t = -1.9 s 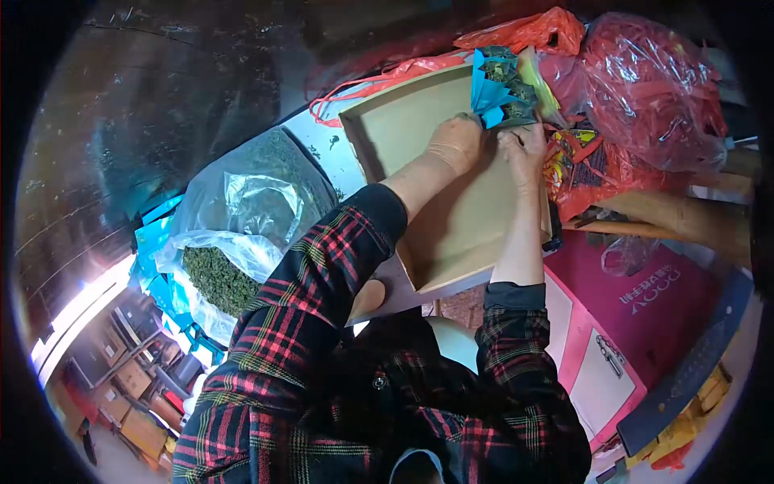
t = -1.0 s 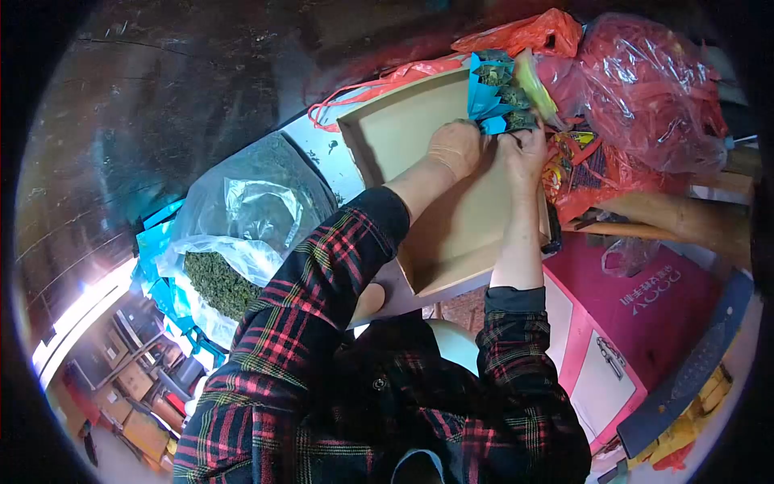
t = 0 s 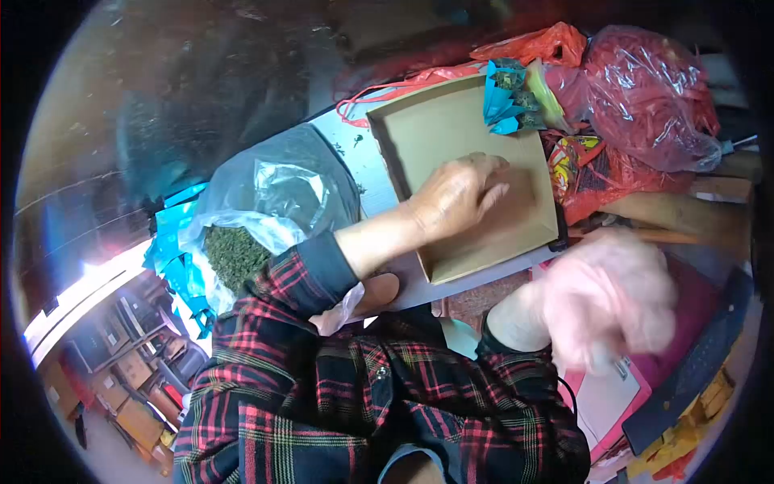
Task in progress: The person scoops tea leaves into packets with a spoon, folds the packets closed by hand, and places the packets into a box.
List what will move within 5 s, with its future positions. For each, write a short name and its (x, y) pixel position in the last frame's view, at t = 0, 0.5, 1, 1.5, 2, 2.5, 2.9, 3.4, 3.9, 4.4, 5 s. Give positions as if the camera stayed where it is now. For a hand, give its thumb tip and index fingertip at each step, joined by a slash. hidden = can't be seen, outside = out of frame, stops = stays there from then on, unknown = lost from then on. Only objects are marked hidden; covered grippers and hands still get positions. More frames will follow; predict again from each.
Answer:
teal tea packet: hidden hidden hidden (161, 373) (161, 373) (172, 291) (174, 347) (224, 344) (235, 315) (232, 318) (229, 302)
left hand: (499, 188)/(502, 168) (122, 432)/(83, 425) unknown

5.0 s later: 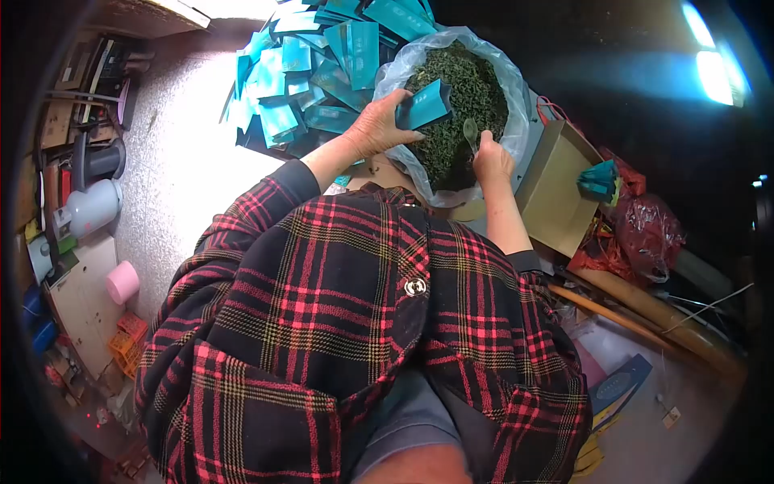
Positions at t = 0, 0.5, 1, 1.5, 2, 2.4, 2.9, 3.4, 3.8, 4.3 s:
teal tea packet: (422, 105) (425, 106) (432, 107) (436, 98) (450, 98) (464, 102) (461, 99) (449, 94) (442, 93) (451, 95)
clear plastic spoon: (472, 136) (467, 138) (507, 123) (482, 120) (499, 117) (496, 104) (488, 97) (502, 118) (488, 113) (501, 102)
left hand: (418, 138)/(410, 96) (421, 138)/(413, 96) (424, 138)/(417, 97) (418, 125)/(413, 87) (430, 122)/(425, 89) (441, 125)/(441, 91) (441, 124)/(444, 87) (436, 123)/(431, 83) (429, 122)/(424, 82) (434, 121)/(431, 84)
right hand: (480, 152)/(487, 146) (471, 150)/(478, 148) (510, 133)/(513, 138) (484, 118)/(481, 122) (503, 114)/(500, 120) (497, 113)/(496, 115) (495, 110)/(496, 106) (515, 126)/(515, 122) (496, 114)/(488, 109) (518, 107)/(509, 102)

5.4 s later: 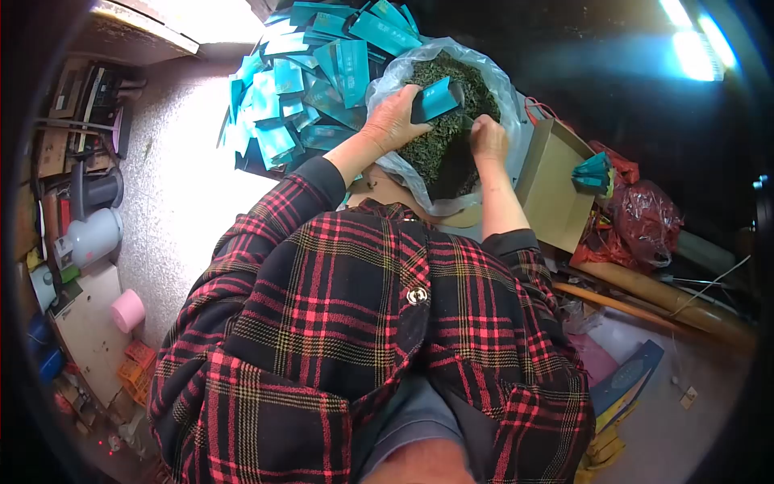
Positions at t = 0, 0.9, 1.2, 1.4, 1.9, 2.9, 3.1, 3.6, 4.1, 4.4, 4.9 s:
teal tea packet: (434, 100) (448, 104) (451, 101) (451, 101) (439, 104) (447, 104) (445, 102) (448, 97) (464, 90) (477, 88) (475, 96)
clear plastic spoon: hidden (483, 102) (481, 92) (475, 93) (488, 112) (476, 97) (480, 91) (470, 124) hidden hidden hidden
left hand: (428, 128)/(418, 89) (435, 130)/(430, 92) (440, 128)/(435, 90) (443, 129)/(437, 89) (437, 135)/(431, 92) (442, 131)/(436, 91) (442, 133)/(434, 91) (446, 128)/(439, 86) (463, 120)/(455, 71) (475, 124)/(472, 76) (483, 130)/(482, 85)
right hand: (478, 122)/(479, 117) (499, 103)/(494, 97) (493, 100)/(495, 101) (482, 108)/(481, 106) (506, 122)/(504, 115) (492, 112)/(488, 102) (496, 108)/(489, 98) (483, 134)/(483, 125) (474, 117)/(517, 82) (479, 131)/(537, 91) (486, 137)/(523, 98)

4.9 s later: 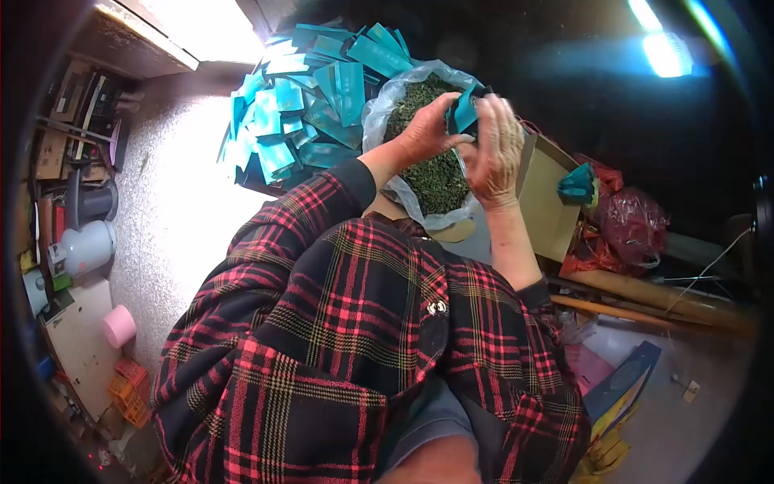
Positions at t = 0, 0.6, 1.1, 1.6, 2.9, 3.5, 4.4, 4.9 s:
teal tea packet: (463, 111) (494, 127) (531, 172) (576, 210) (576, 199) stops
left hand: (471, 144)/(469, 103) (484, 156)/(485, 114) (505, 185)/(519, 145) (522, 202)/(534, 177) (509, 195)/(519, 182) (508, 198)/(517, 186) (505, 200)/(515, 190) (507, 202)/(516, 193)
right hand: (474, 145)/(505, 110) (511, 137)/(515, 125) (554, 193)/(556, 186) (581, 211)/(583, 209) (581, 200)/(586, 197) (581, 205)/(590, 203) (582, 211)/(597, 209) (576, 214)/(590, 211)

